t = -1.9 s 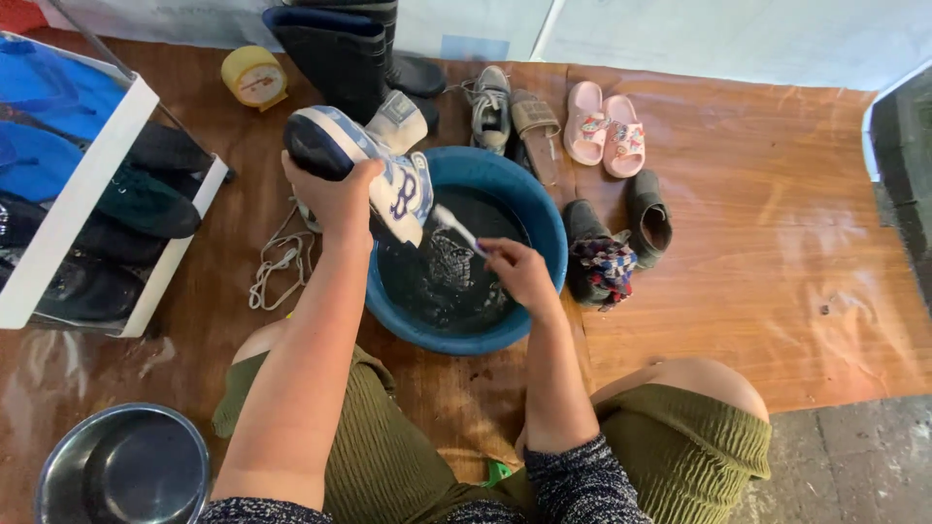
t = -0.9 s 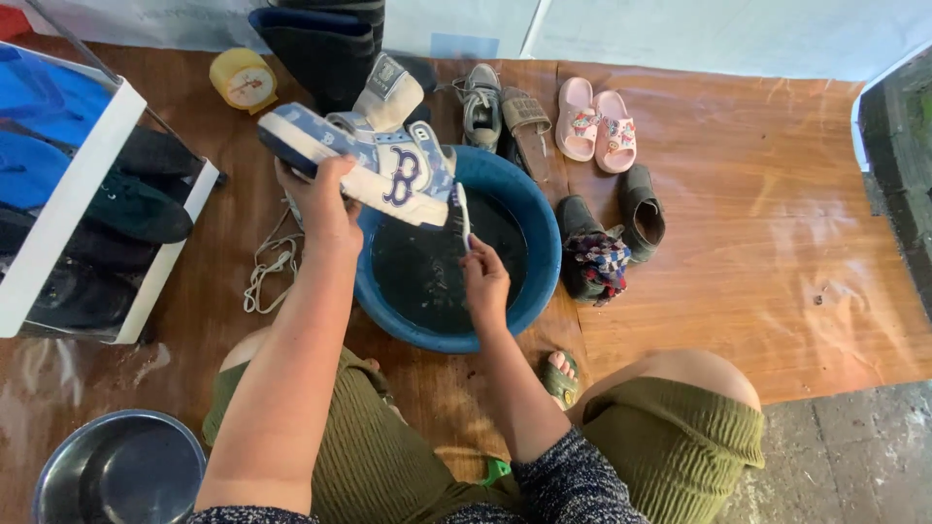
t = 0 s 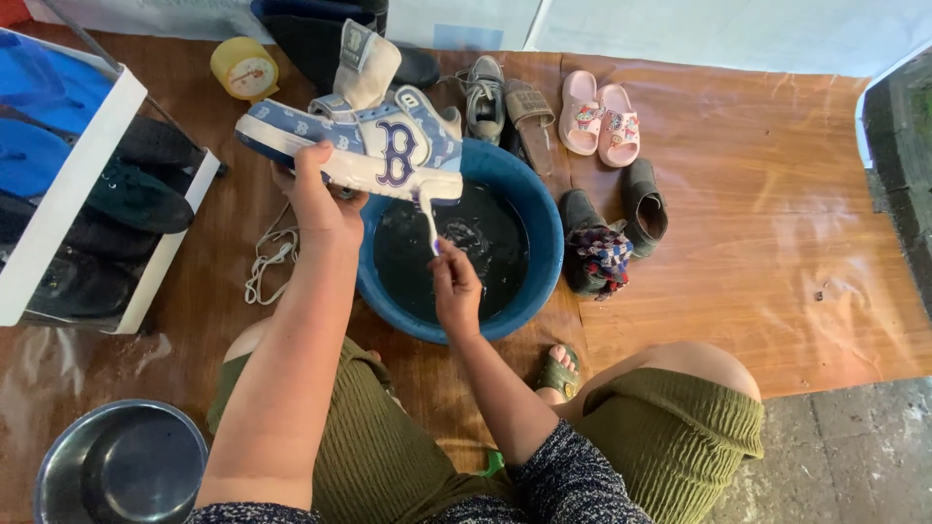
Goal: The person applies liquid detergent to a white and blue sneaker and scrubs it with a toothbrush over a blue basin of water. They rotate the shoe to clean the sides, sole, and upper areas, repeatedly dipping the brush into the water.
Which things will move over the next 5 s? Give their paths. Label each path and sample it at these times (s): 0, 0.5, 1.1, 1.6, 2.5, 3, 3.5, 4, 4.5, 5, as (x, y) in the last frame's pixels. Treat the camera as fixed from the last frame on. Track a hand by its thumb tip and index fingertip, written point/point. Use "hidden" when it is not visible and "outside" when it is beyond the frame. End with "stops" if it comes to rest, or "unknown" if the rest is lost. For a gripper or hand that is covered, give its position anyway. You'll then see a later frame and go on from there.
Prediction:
white and blue sneaker: (358, 143) (353, 144) (369, 147) (377, 155) (376, 158) (366, 157) (357, 148) (364, 147) (361, 145) (369, 153)
white and purple toothbrush: (431, 229) (471, 224) (454, 238) (459, 264) (445, 211) (445, 216) (457, 222) (478, 216) (477, 205) (466, 202)
left hand: (327, 135)/(281, 147) (314, 141)/(278, 155) (321, 138)/(317, 151) (335, 139)/(304, 155) (368, 146)/(292, 151) (350, 149)/(287, 161) (323, 139)/(277, 153) (319, 132)/(301, 113) (315, 133)/(307, 115) (334, 138)/(314, 113)
right hand: (438, 259)/(435, 246) (469, 258)/(468, 240) (453, 257)/(447, 244) (476, 287)/(474, 276) (452, 252)/(451, 226) (452, 250)/(451, 233) (462, 256)/(458, 241) (475, 253)/(471, 241) (476, 249)/(472, 231) (476, 235)/(467, 230)

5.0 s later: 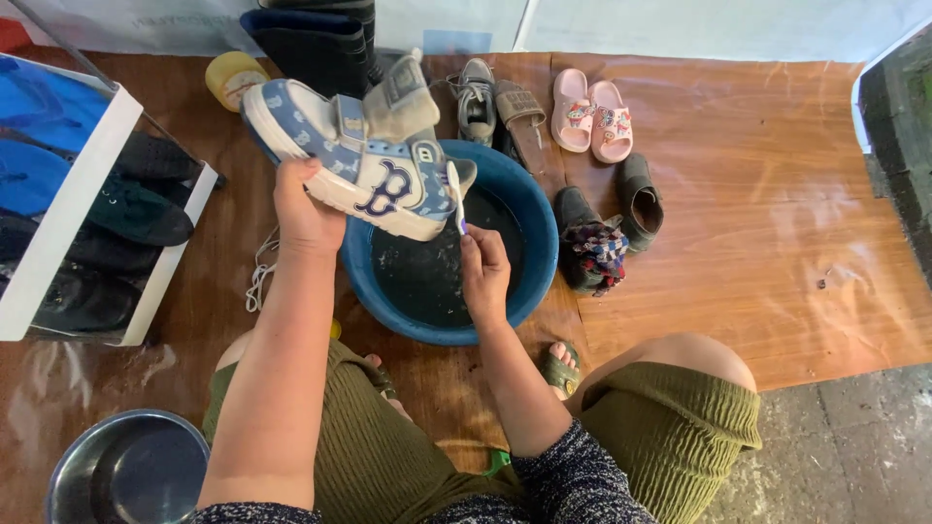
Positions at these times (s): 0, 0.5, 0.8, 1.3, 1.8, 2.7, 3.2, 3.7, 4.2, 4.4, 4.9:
white and blue sneaker: (358, 159) (378, 171) (400, 185) (445, 222) (406, 224) (399, 178) (352, 176) (359, 188) (370, 160) (382, 150) (383, 150)
white and purple toothbrush: (457, 202) (514, 189) (498, 199) (510, 198) (452, 237) (436, 270) (464, 189) (463, 208) stops
left hand: (321, 145)/(303, 121) (354, 165)/(336, 131) (372, 189)/(355, 137) (403, 207)/(412, 184) (455, 190)/(465, 231) (411, 188)/(384, 198) (431, 210)/(420, 167) (418, 197)/(389, 180) (426, 219)/(414, 208) (429, 229)/(422, 219) (433, 230)/(426, 223)
right hand: (468, 235)/(460, 230) (503, 215)/(489, 213) (480, 232)/(477, 243) (502, 237)/(492, 250) (467, 242)/(461, 227) (461, 293)/(458, 283) (480, 227)/(476, 205) (480, 235)/(474, 220) (480, 230)/(475, 211) stops

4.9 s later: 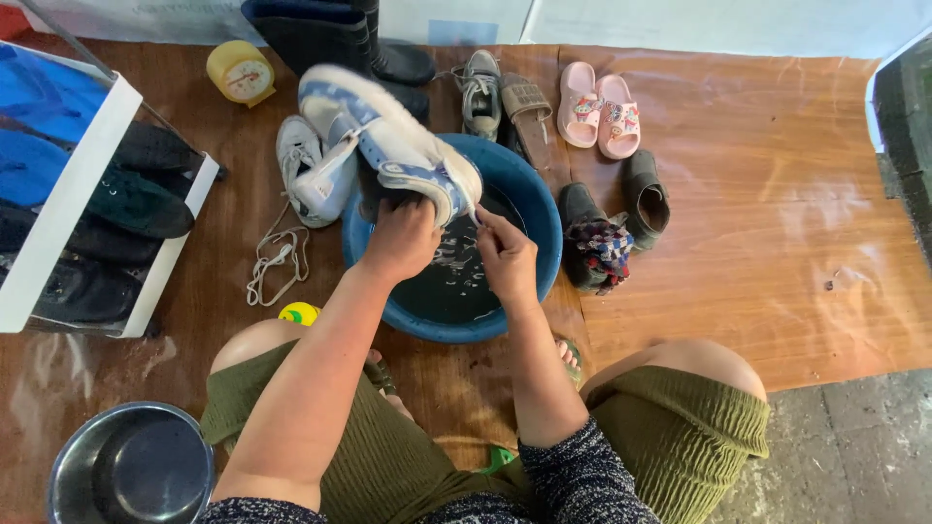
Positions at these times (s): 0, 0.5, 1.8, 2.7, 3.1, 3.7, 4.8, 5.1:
white and blue sneaker: (387, 144) (381, 178) (423, 188) (416, 172) (403, 165) (404, 164) (397, 169) (417, 178)
white and purple toothbrush: (470, 208) (465, 207) (463, 237) (468, 213) (452, 236) (474, 272) (452, 210) (445, 214)
left hand: (437, 227)/(431, 220) (442, 198)/(420, 196) (402, 158)/(394, 158) (396, 152)/(381, 143) (387, 142)/(370, 137) (392, 159)/(374, 149) (407, 174)/(386, 159) (427, 179)/(387, 172)
right hand: (480, 230)/(475, 207) (477, 238)/(474, 217) (464, 251)/(466, 224) (462, 251)/(472, 219) (451, 266)/(452, 240) (464, 286)/(479, 264) (462, 254)/(460, 222) (453, 250)/(454, 219)

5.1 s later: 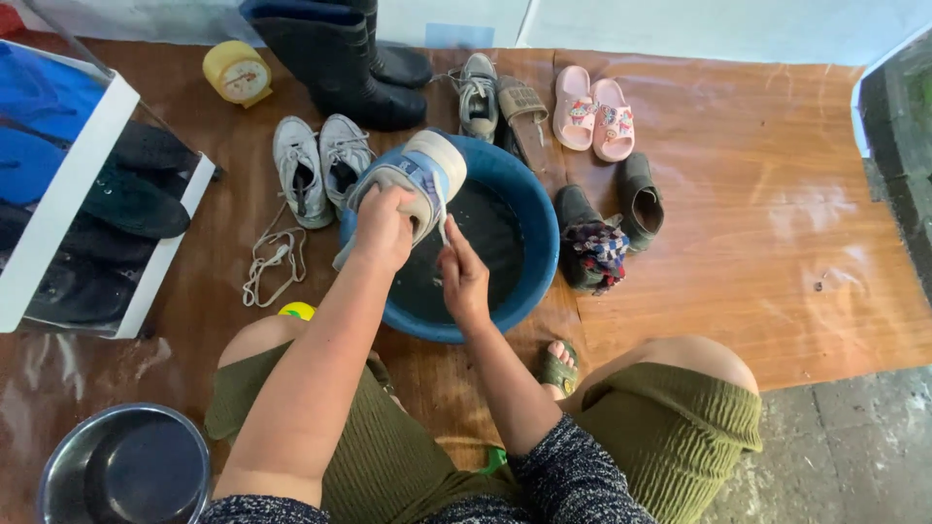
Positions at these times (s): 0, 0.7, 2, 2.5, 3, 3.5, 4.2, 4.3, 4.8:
white and blue sneaker: (414, 179) (412, 184) (381, 166) (389, 175) (398, 168) (412, 187) (405, 186) (409, 193) (395, 208)
white and purple toothbrush: (441, 215) (442, 244) (440, 244) (441, 215) (450, 234) (450, 230) (468, 219) (474, 198) (451, 166)
left hand: (424, 180)/(383, 173) (393, 176)/(377, 167) (324, 150)/(331, 149) (360, 159)/(361, 158) (375, 145)/(367, 142) (386, 145)/(378, 159) (392, 149)/(376, 167) (411, 158)/(390, 181) (451, 204)/(409, 189)
right hand: (448, 251)/(450, 220) (446, 265)/(451, 238) (434, 264)/(447, 230) (435, 255)/(448, 220) (447, 268)/(457, 234) (451, 262)/(453, 230) (470, 260)/(477, 228) (473, 243)/(482, 212) (506, 184)/(470, 168)

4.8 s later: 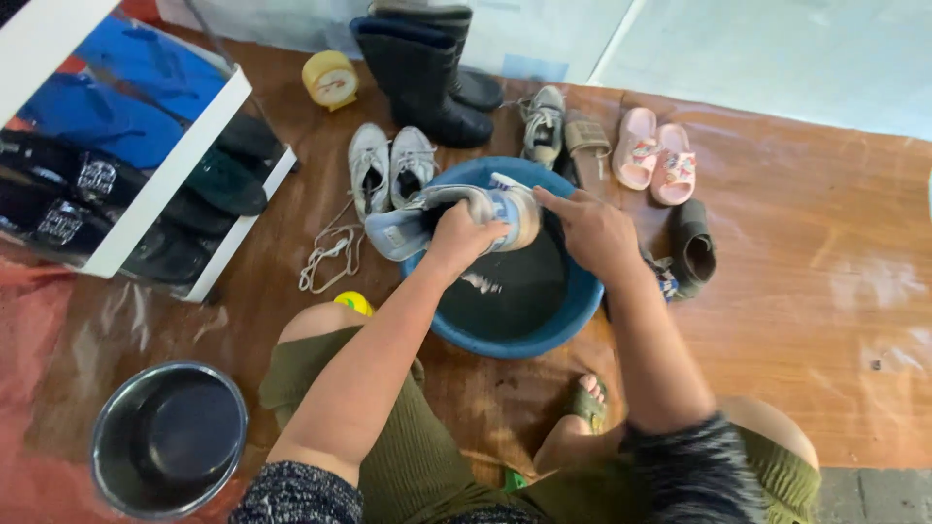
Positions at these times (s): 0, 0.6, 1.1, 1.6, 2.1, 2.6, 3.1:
white and blue sneaker: (459, 218) (469, 195) (476, 242) (469, 258) (464, 246) (469, 243) (513, 227)
white and purple toothbrush: (517, 186) (543, 221) (536, 205) (525, 240) (508, 235) (556, 196) (554, 217)
left hand: (513, 222)/(473, 203) (471, 262)/(467, 247) (460, 299)/(458, 287) (449, 303)/(459, 293) (446, 288)/(444, 286) (456, 317)/(464, 317) (530, 301)/(520, 284)
right hand: (568, 211)/(535, 191) (588, 240)/(556, 219) (554, 233)/(548, 210) (545, 260)/(532, 250) (529, 253)/(513, 234) (514, 236)/(527, 207) (514, 223)/(516, 217)

